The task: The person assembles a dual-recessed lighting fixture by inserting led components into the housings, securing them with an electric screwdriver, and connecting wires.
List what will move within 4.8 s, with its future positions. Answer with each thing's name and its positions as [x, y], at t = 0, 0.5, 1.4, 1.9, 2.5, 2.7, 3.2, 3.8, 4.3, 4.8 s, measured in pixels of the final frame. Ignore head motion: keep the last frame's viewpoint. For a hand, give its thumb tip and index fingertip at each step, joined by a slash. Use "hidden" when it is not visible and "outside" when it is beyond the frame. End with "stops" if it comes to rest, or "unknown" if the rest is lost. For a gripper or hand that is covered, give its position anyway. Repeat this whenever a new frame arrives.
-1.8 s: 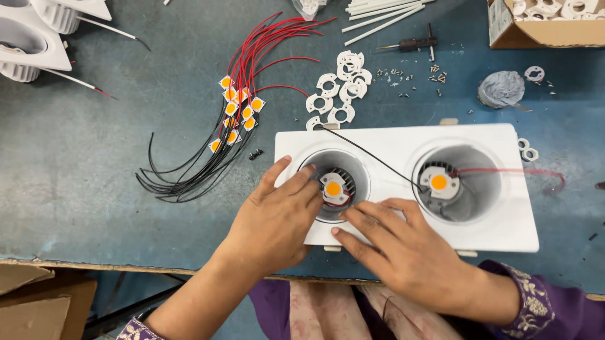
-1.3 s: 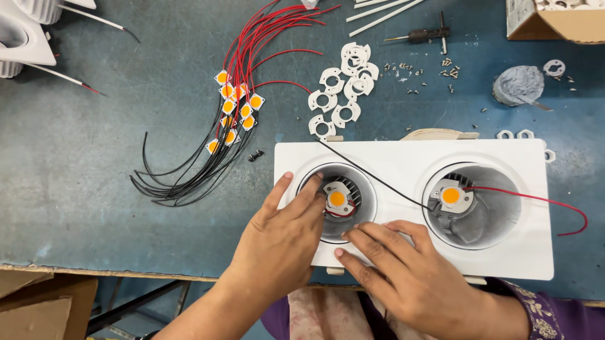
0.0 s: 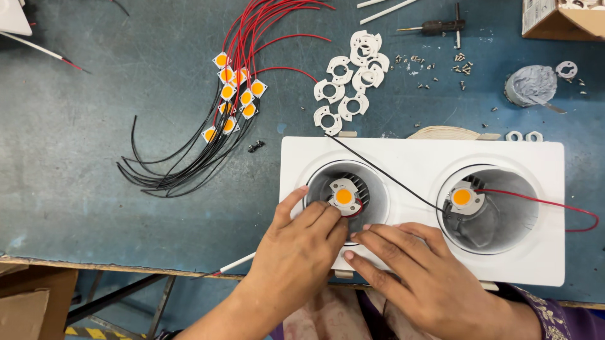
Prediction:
white dual recessed light fixture: [422, 209] [407, 203] [413, 206] [421, 205] [416, 209] [414, 207] [419, 213] [420, 209] [409, 204] [409, 211]
left hand: [333, 241]/[340, 226] [302, 233]/[311, 217] [324, 206]/[329, 201] [266, 247]/[264, 246] [264, 249]/[264, 248] [268, 249]/[267, 248] [337, 300]/[319, 210] [308, 252]/[329, 195] [306, 245]/[323, 218] [327, 279]/[346, 221]
right hand: [384, 285]/[353, 247] [384, 296]/[363, 253] [380, 310]/[361, 260] [391, 295]/[370, 256] [404, 297]/[365, 257] [404, 297]/[365, 257] [404, 300]/[365, 257] [404, 304]/[368, 258] [400, 297]/[365, 254] [393, 297]/[369, 262]

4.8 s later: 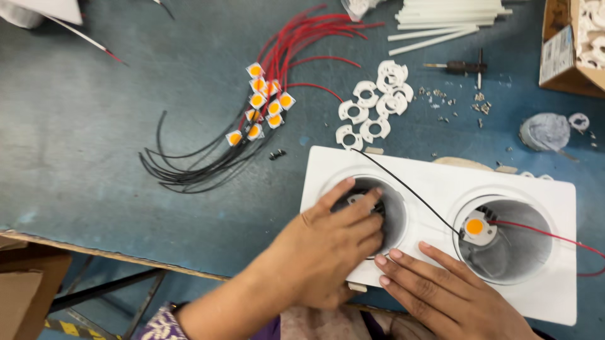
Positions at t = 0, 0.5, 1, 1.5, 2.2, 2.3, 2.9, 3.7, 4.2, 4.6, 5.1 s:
white dual recessed light fixture: [438, 229] [454, 212] [448, 197] stops
small black screw: hidden hidden hidden [276, 137] [460, 237] [457, 233] [447, 237] [468, 251] [475, 251] [472, 249] hidden
left hand: [344, 288]/[370, 233] [332, 235]/[331, 187] [316, 191]/[320, 154] [276, 146]/[275, 133] [444, 258]/[467, 240] [452, 255]/[473, 240] [440, 246]/[446, 229] [458, 262]/[465, 253] [472, 261]/[475, 258] [461, 268]/[478, 259] [379, 172]/[372, 167]
right hand: [407, 313]/[388, 276] [409, 292]/[399, 257] [431, 314]/[425, 281] [429, 292]/[420, 255] [468, 236]/[431, 230] [463, 235]/[431, 228] [453, 245]/[444, 225] [469, 256]/[470, 241] [479, 247]/[481, 240] [471, 249]/[472, 242] [516, 258]/[523, 232]

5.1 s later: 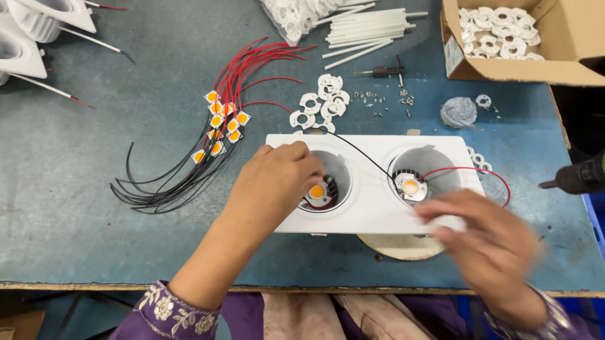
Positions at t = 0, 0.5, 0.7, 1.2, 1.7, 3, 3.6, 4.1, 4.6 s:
white dual recessed light fixture: [373, 183] [369, 195] [367, 194] [362, 192] [359, 187] [357, 189] [361, 189] [361, 187] [367, 187]
green electric screwdriver: [582, 176] [509, 136] [459, 133] [375, 167] [332, 181] [296, 185] [312, 184] [314, 182] [308, 188]
left hand: [321, 177]/[316, 174] [302, 205]/[303, 210] [301, 209]/[300, 214] [312, 201]/[312, 208] [316, 199]/[314, 212] [314, 204]/[314, 215] [316, 204]/[316, 211] [317, 204]/[317, 210] [324, 198]/[325, 203]
right hand: [436, 229]/[437, 207] [495, 188]/[499, 176] [479, 164]/[486, 156] [445, 170]/[454, 176] [394, 179]/[366, 173] [312, 209]/[320, 189] [335, 189]/[337, 190] [340, 185]/[338, 192] [339, 203]/[333, 203]

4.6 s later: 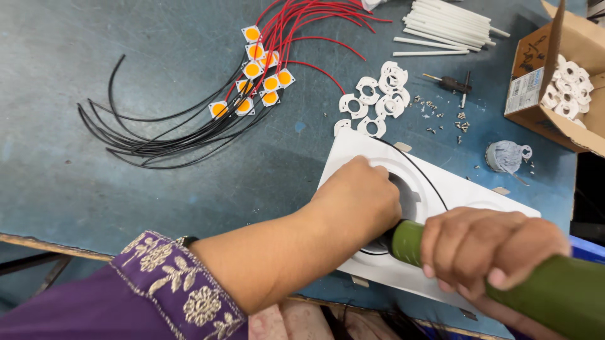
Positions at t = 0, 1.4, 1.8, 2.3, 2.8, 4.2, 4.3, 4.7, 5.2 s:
white dual recessed light fixture: [423, 219] [413, 222] [410, 207] [395, 189] [425, 224] stops
green electric screwdriver: [510, 269] [482, 243] [433, 202] [418, 211] [529, 266] [544, 282] stops
left hand: [373, 215]/[369, 220] [384, 201]/[382, 200] [379, 190]/[384, 187] [385, 183]/[389, 181] [383, 204]/[377, 204] [374, 201]/[368, 204] stops
right hand: [551, 307]/[506, 286] [553, 310]/[483, 243] [447, 215]/[447, 189] [423, 202]/[426, 179] [572, 329]/[504, 247] outside/[504, 262] outside/[504, 266] outside/[507, 264] outside/[499, 268]

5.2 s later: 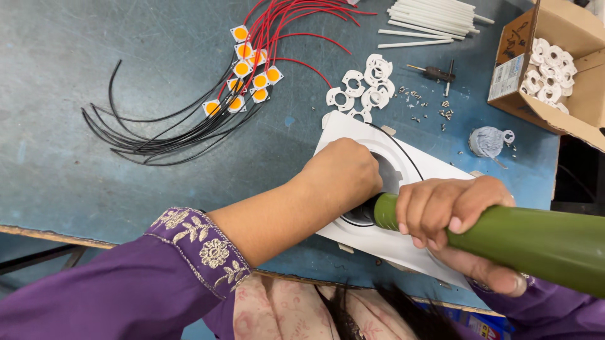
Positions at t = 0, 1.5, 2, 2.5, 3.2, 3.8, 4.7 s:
green electric screwdriver: [501, 234] [501, 231] [501, 229] [497, 231] [497, 227] stops
right hand: [515, 295]/[462, 226] [510, 289]/[452, 221] [524, 286]/[459, 218] [520, 293]/[456, 222] [508, 286]/[448, 216] [534, 281]/[467, 213] [522, 284]/[457, 214]

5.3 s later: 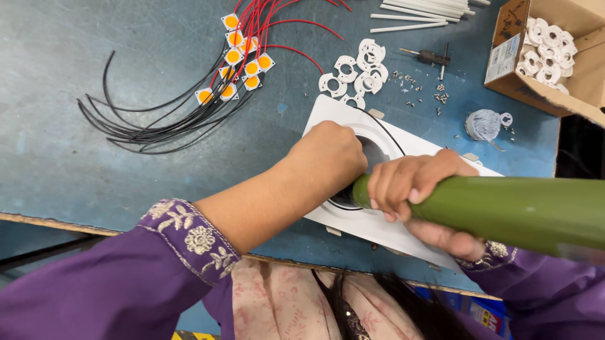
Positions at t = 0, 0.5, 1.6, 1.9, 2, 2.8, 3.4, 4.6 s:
white dual recessed light fixture: [397, 182] [397, 190] [403, 193] [423, 205] [422, 206] [419, 199] [410, 199] [397, 199]
green electric screwdriver: [487, 208] [530, 177] [578, 243] [578, 243] [578, 243] [558, 217] [555, 226] [461, 237]
left hand: [344, 167]/[341, 171] [341, 171]/[336, 170] [355, 180]/[360, 168] [367, 209]/[369, 201] [346, 205]/[360, 195] [351, 197]/[349, 201] [360, 200]/[354, 196] [347, 200]/[347, 205]
right hand: [464, 250]/[422, 197] outside/[557, 152] [460, 211]/[475, 171] [478, 216]/[497, 173] [479, 217]/[506, 173] [551, 204]/[578, 180] outside/[604, 198] [476, 229]/[452, 227]

